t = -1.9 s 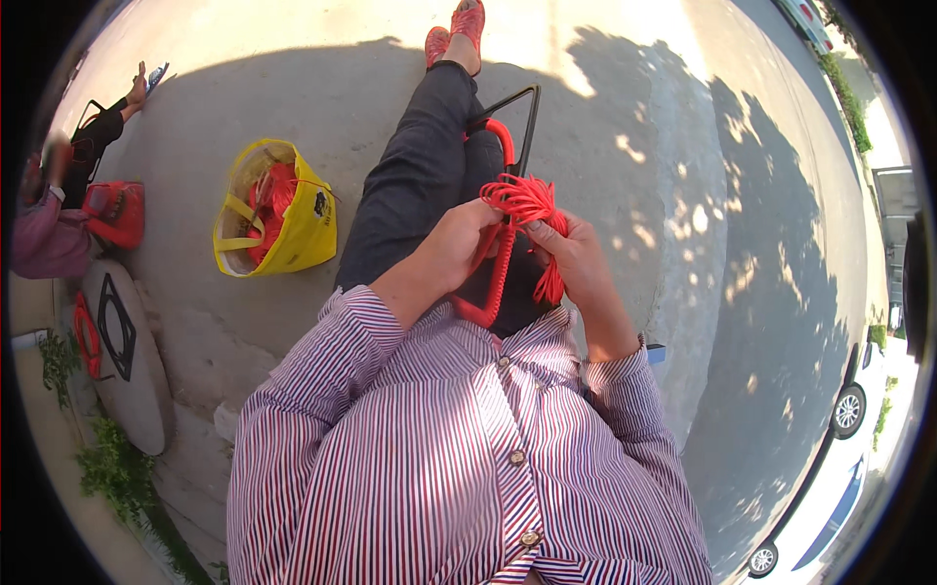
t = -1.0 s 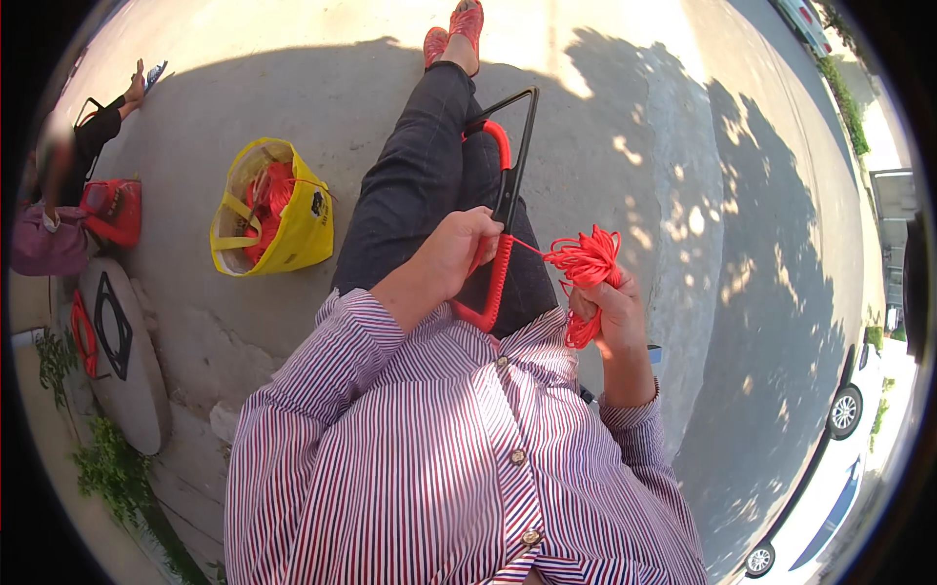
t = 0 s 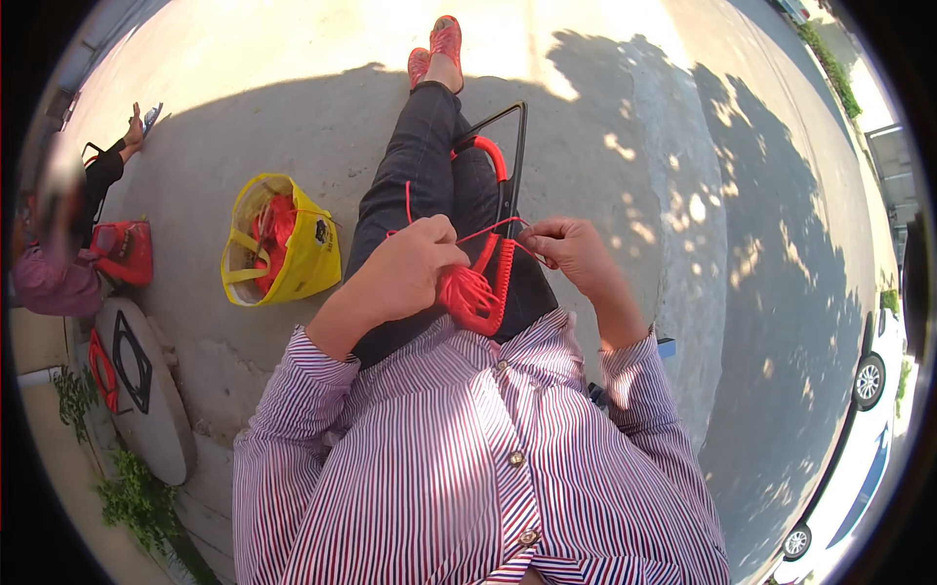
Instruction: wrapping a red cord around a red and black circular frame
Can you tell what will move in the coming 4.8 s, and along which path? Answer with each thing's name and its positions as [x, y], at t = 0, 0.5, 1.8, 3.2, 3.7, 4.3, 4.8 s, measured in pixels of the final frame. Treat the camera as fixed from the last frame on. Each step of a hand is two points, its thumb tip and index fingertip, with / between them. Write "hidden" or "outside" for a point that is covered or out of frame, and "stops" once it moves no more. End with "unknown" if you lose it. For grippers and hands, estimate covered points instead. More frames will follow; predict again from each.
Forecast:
bundle of red cord: [460, 284] [496, 248] [556, 230] [475, 282] [486, 241] [538, 226] [547, 209]
left hand: [442, 267]/[458, 253] [473, 243]/[474, 222] [501, 245]/[511, 235] [480, 247]/[475, 260] [465, 200]/[467, 204] [498, 218]/[491, 218] [494, 220]/[492, 218]
right hand: [527, 241]/[521, 238] [522, 250]/[516, 241] [532, 228]/[537, 219] [493, 277]/[492, 256] [504, 236]/[508, 201] [541, 223]/[534, 227] [540, 203]/[538, 217]

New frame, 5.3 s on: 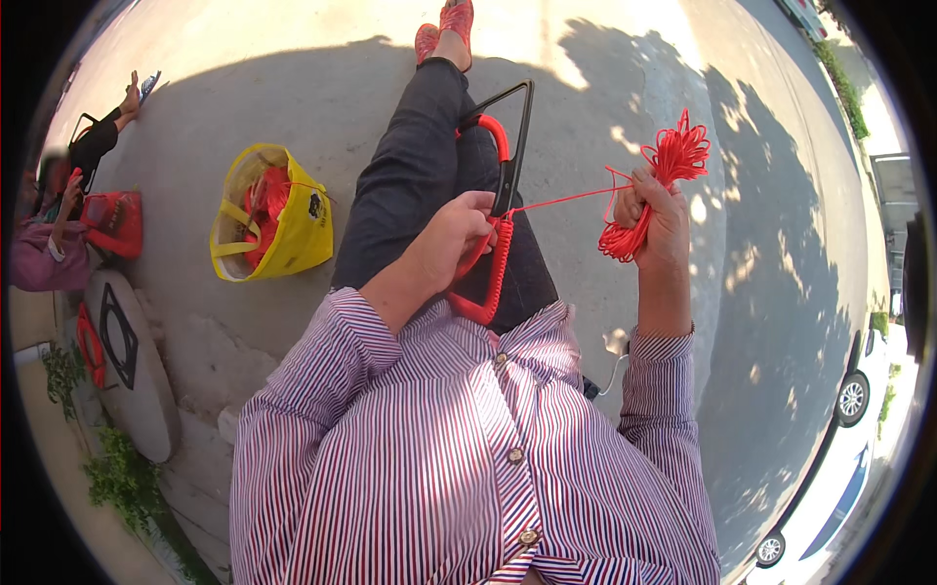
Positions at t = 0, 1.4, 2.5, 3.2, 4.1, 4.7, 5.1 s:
red and black circular frame: [490, 202] [523, 93] [364, 234] [360, 244] stops
bundle of red cord: [656, 187] [664, 297] [516, 258] [531, 259] [446, 233] [487, 293] [454, 287]
left hand: [491, 221]/[507, 206] [605, 263]/[574, 229] [458, 264]/[456, 277] [421, 244]/[453, 269] [409, 251]/[427, 243] [433, 329]/[440, 308] [429, 315]/[429, 257]
right hand: [641, 174]/[647, 185] [651, 283]/[628, 285] [486, 262]/[472, 261] [524, 252]/[514, 235] [481, 229]/[485, 186] [475, 322]/[464, 316] [506, 289]/[506, 271]

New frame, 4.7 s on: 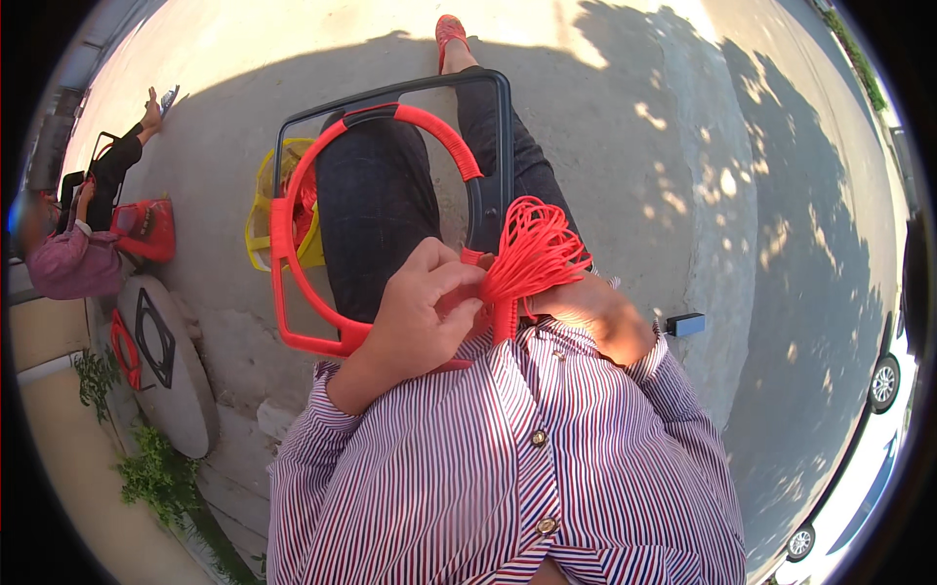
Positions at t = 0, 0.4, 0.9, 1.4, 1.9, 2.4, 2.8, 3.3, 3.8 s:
bundle of red cord: [521, 263] [489, 259] [753, 233] [574, 267] [692, 210] [553, 297] [493, 251] [504, 208] [653, 248]
left hand: [470, 302]/[476, 280] [465, 286]/[463, 231] [496, 260]/[494, 267] [498, 257]/[493, 269] [492, 244]/[493, 264] [476, 214]/[494, 218] [450, 213]/[462, 219] [442, 245]/[451, 233] [454, 222]/[469, 205]
right hand: [511, 293]/[500, 288] [540, 259]/[539, 242] [799, 225]/[793, 219] [558, 259]/[566, 237] [696, 199]/[693, 171] [503, 267]/[503, 237] [519, 238]/[518, 216] [506, 237]/[502, 200] [659, 247]/[642, 227]

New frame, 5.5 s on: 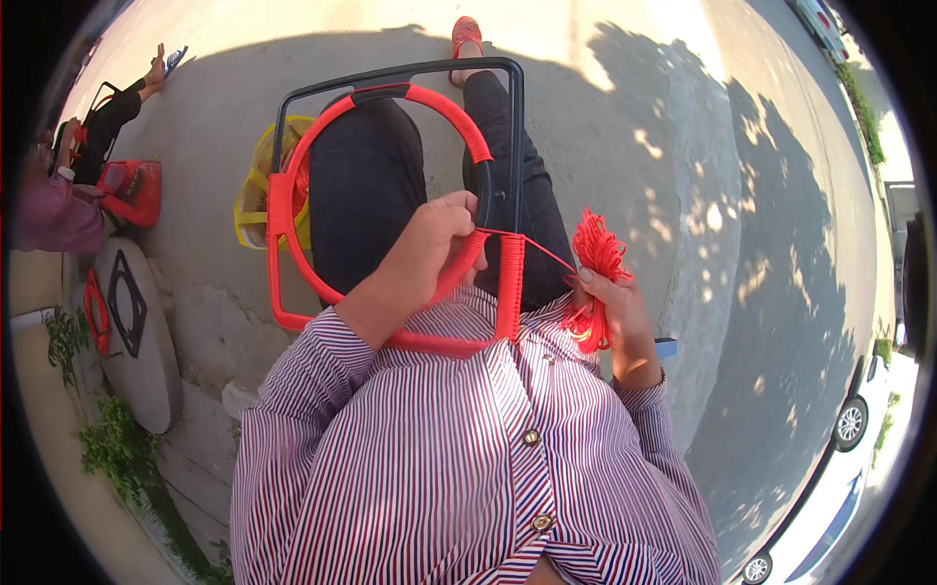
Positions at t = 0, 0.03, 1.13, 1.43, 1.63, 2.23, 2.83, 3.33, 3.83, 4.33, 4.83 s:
bundle of red cord: [596, 278] [604, 277] [454, 193] [521, 206] [627, 245] [574, 236] [757, 301] [526, 270] [525, 212] [702, 252] [565, 250]
left hand: [464, 228]/[484, 225] [462, 221]/[483, 217] [480, 228]/[486, 205] [480, 223]/[488, 209] [481, 220]/[490, 211] [492, 244]/[491, 237] [469, 215]/[489, 221] [479, 208]/[502, 213] [461, 224]/[472, 217] [469, 193]/[495, 191] [483, 227]/[497, 225]
right hand: [589, 271]/[590, 279] [600, 262]/[598, 270] [521, 236]/[532, 211] [537, 234]/[535, 208] [679, 271]/[656, 216] [555, 237]/[555, 230] [781, 273]/[774, 269] [521, 264]/[516, 206] [529, 232]/[530, 203] [739, 230]/[714, 227] [543, 250]/[542, 250]

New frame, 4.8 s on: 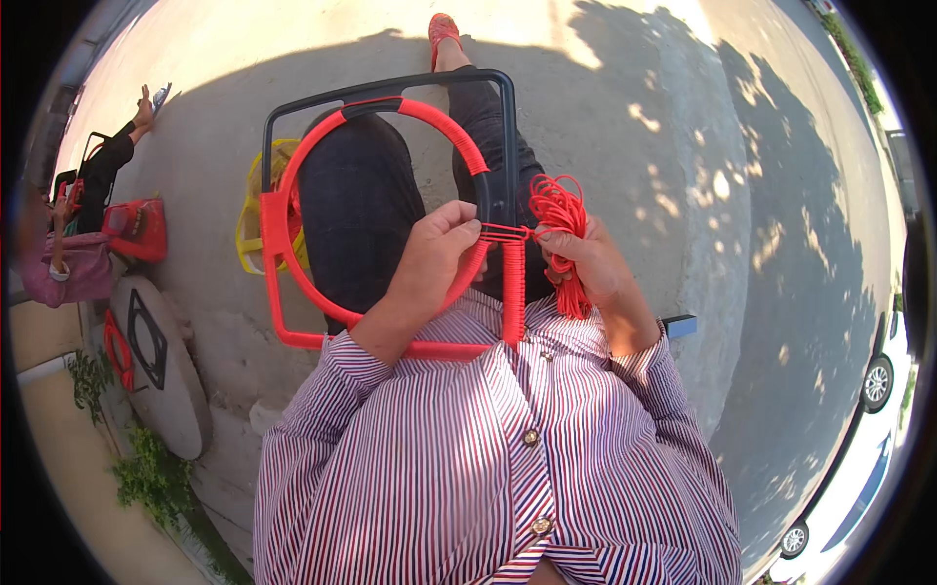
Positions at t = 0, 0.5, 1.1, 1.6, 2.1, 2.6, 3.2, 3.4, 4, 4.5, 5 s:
bundle of red cord: [564, 240] [583, 272] [582, 290] [661, 281] [469, 210] [501, 194] [644, 234] [578, 222] [785, 268] [541, 281] [518, 194]
left hand: [477, 227]/[490, 223] [466, 247]/[468, 247] [479, 237]/[474, 248] [482, 228]/[471, 240] [464, 220]/[451, 187] [475, 223]/[483, 206] [484, 234]/[486, 224] [486, 239]/[482, 237] [459, 206]/[482, 214] [469, 217]/[483, 220] [432, 218]/[446, 210]
right hand: [541, 243]/[540, 243] [562, 273]/[559, 271] [562, 283]/[564, 287] [685, 255]/[680, 254] [490, 214]/[475, 176] [556, 227]/[551, 214] [634, 214]/[629, 192] [550, 232]/[552, 214] [805, 256]/[798, 239] [511, 254]/[507, 235] [526, 213]/[529, 183]

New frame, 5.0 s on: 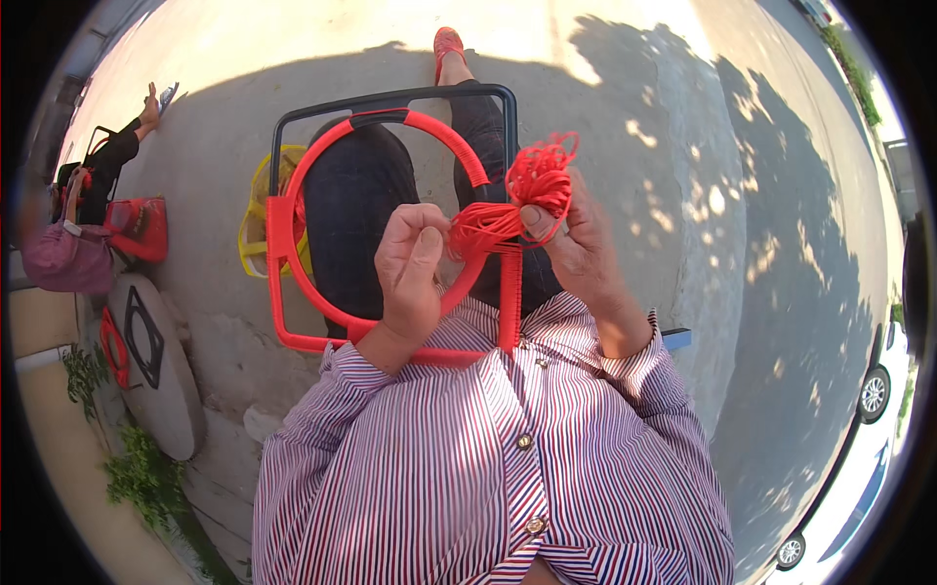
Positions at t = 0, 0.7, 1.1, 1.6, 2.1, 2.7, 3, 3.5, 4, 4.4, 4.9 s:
bundle of red cord: [515, 205] [644, 243] [564, 270] [669, 258] [674, 287] [605, 179] [466, 209] [462, 203] [598, 212] [664, 262] [597, 269]
left hand: [433, 227]/[447, 220] [463, 216]/[491, 213] [472, 229]/[493, 227] [478, 234]/[493, 228] [466, 248]/[476, 242] [451, 221]/[463, 206] [463, 225]/[454, 195] [494, 245]/[501, 230] [480, 239]/[493, 225] [484, 236]/[485, 224] [481, 241]/[473, 237]
right hand: [523, 223]/[526, 194] [652, 208]/[641, 208] [556, 265]/[556, 272] [699, 230]/[695, 245] [702, 257]/[700, 280] [595, 209]/[600, 180] [485, 210]/[481, 177] [494, 249]/[494, 227] [645, 217]/[612, 202] [711, 231]/[663, 216] [618, 242]/[595, 232]

